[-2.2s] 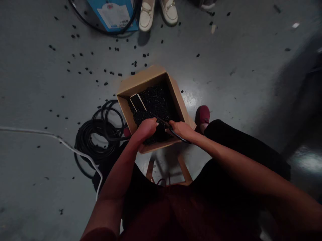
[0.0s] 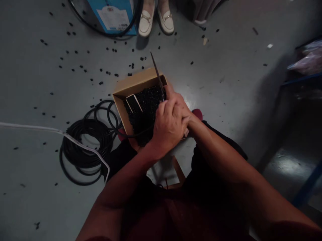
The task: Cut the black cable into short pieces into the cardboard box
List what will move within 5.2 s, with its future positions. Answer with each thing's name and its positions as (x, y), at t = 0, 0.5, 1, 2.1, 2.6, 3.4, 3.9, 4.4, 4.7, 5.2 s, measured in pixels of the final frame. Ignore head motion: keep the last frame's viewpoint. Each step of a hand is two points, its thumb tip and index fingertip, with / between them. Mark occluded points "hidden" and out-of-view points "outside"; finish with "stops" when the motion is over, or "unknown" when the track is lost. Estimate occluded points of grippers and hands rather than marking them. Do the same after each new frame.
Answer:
large black-handled scissors: hidden hidden (161, 95) (157, 79) (158, 92) (166, 89) (162, 99) (161, 105) (161, 105) (159, 112)
left hand: (189, 118)/(183, 113) (186, 116)/(180, 111) (188, 119)/(182, 116) (158, 99)/(162, 97) (153, 93)/(153, 86) (148, 91)/(150, 81) (136, 91)/(137, 81) (140, 93)/(145, 89) (142, 96)/(148, 93) (144, 104)/(149, 105)

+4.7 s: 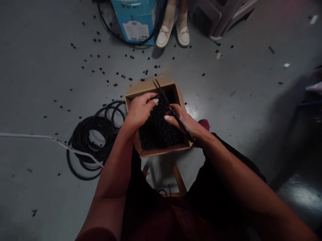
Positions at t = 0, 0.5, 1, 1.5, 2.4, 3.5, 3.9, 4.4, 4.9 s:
large black-handled scissors: (172, 111) (169, 117) (162, 132) (164, 127) (168, 118) (170, 119) (164, 128) (165, 128) (165, 124)
left hand: (156, 101)/(161, 98) (156, 109)/(161, 110) (156, 121)/(155, 124) (153, 108)/(156, 108) (155, 107)/(158, 104) (155, 114)/(153, 119) (153, 120)/(150, 124) (149, 114)/(150, 118) (152, 113)/(153, 117)
right hand: (163, 119)/(165, 108) (162, 122)/(165, 121) (157, 135)/(161, 137) (159, 126)/(159, 130) (160, 124)/(161, 116) (165, 125)/(166, 124) (159, 134)/(163, 135) (161, 127)/(160, 132) (160, 127)/(158, 127)

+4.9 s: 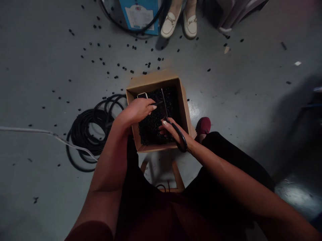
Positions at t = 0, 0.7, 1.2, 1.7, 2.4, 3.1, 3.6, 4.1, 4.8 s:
large black-handled scissors: (168, 120) (170, 118) (166, 125) (165, 128) (163, 131) (170, 118) (172, 120) (168, 124) (168, 127)
left hand: (155, 107)/(155, 112) (157, 107)/(156, 112) (157, 115)/(153, 118) (156, 118)/(152, 119) (153, 119)/(150, 120) (158, 106)/(160, 107) (160, 110)/(161, 114) (157, 117)/(156, 119) (155, 109)/(156, 111)
right hand: (162, 122)/(160, 122) (164, 120)/(162, 121) (160, 128)/(164, 131) (160, 132)/(163, 133) (158, 135)/(162, 137) (164, 122)/(163, 121) (165, 122)/(165, 124) (162, 130)/(166, 130) (163, 127)/(165, 131)

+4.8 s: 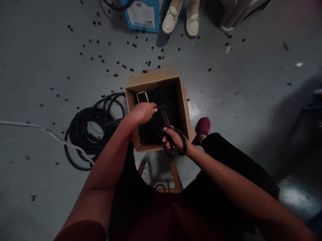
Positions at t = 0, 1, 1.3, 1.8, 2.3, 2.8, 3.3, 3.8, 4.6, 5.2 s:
large black-handled scissors: (168, 127) (173, 118) (173, 118) (173, 118) (174, 119) (171, 122) (169, 125) (169, 123) (171, 120) (168, 125)
left hand: (155, 109)/(156, 111) (159, 104)/(163, 103) (161, 104)/(164, 105) (161, 104)/(162, 109) (162, 106)/(163, 111) (156, 114)/(153, 118) (154, 114)/(150, 117) (154, 105)/(152, 108) (158, 111)/(156, 115) (156, 115)/(152, 117)
right hand: (163, 128)/(164, 132) (166, 123)/(166, 121) (165, 124)/(166, 120) (166, 125)/(166, 120) (168, 122)/(170, 125) (167, 128)/(169, 129) (164, 126)/(165, 131) (162, 125)/(162, 126) (165, 121)/(166, 126) (162, 128)/(167, 132)

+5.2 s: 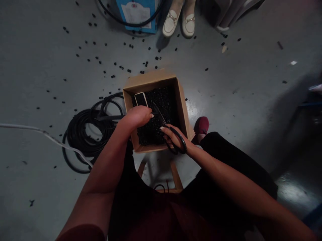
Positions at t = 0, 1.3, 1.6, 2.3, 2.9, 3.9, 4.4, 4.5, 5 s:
large black-handled scissors: (166, 126) (169, 119) (169, 120) (166, 130) (172, 119) (169, 119) (167, 124) (166, 126) (166, 130)
left hand: (153, 116)/(150, 118) (157, 109)/(158, 109) (156, 111)/(157, 112) (155, 120)/(152, 121) (155, 104)/(159, 102) (158, 109)/(161, 109) (158, 114)/(156, 119) (157, 118)/(155, 122) (157, 119)/(156, 121)
right hand: (160, 128)/(165, 132) (162, 122)/(161, 120) (163, 123)/(164, 126) (159, 132)/(164, 135) (165, 119)/(164, 122) (162, 124)/(163, 123) (162, 128)/(165, 131) (160, 130)/(164, 133) (160, 133)/(164, 135)

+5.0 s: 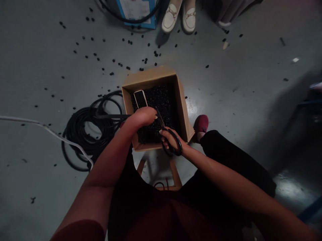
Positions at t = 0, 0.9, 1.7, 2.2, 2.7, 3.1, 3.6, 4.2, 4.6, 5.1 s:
large black-handled scissors: (165, 128) (172, 116) (169, 118) (166, 123) (164, 127) (166, 121) (167, 118) (165, 123) (164, 127) (172, 120)
left hand: (156, 118)/(155, 119) (155, 102)/(159, 99) (157, 107)/(161, 107) (154, 113)/(151, 117) (154, 116)/(150, 116) (151, 101)/(153, 104) (156, 108)/(155, 114) (156, 114)/(154, 118) (154, 118)/(152, 119) (150, 99)/(152, 98)
right hand: (159, 132)/(163, 134) (166, 117)/(163, 117) (163, 121)/(162, 120) unknown

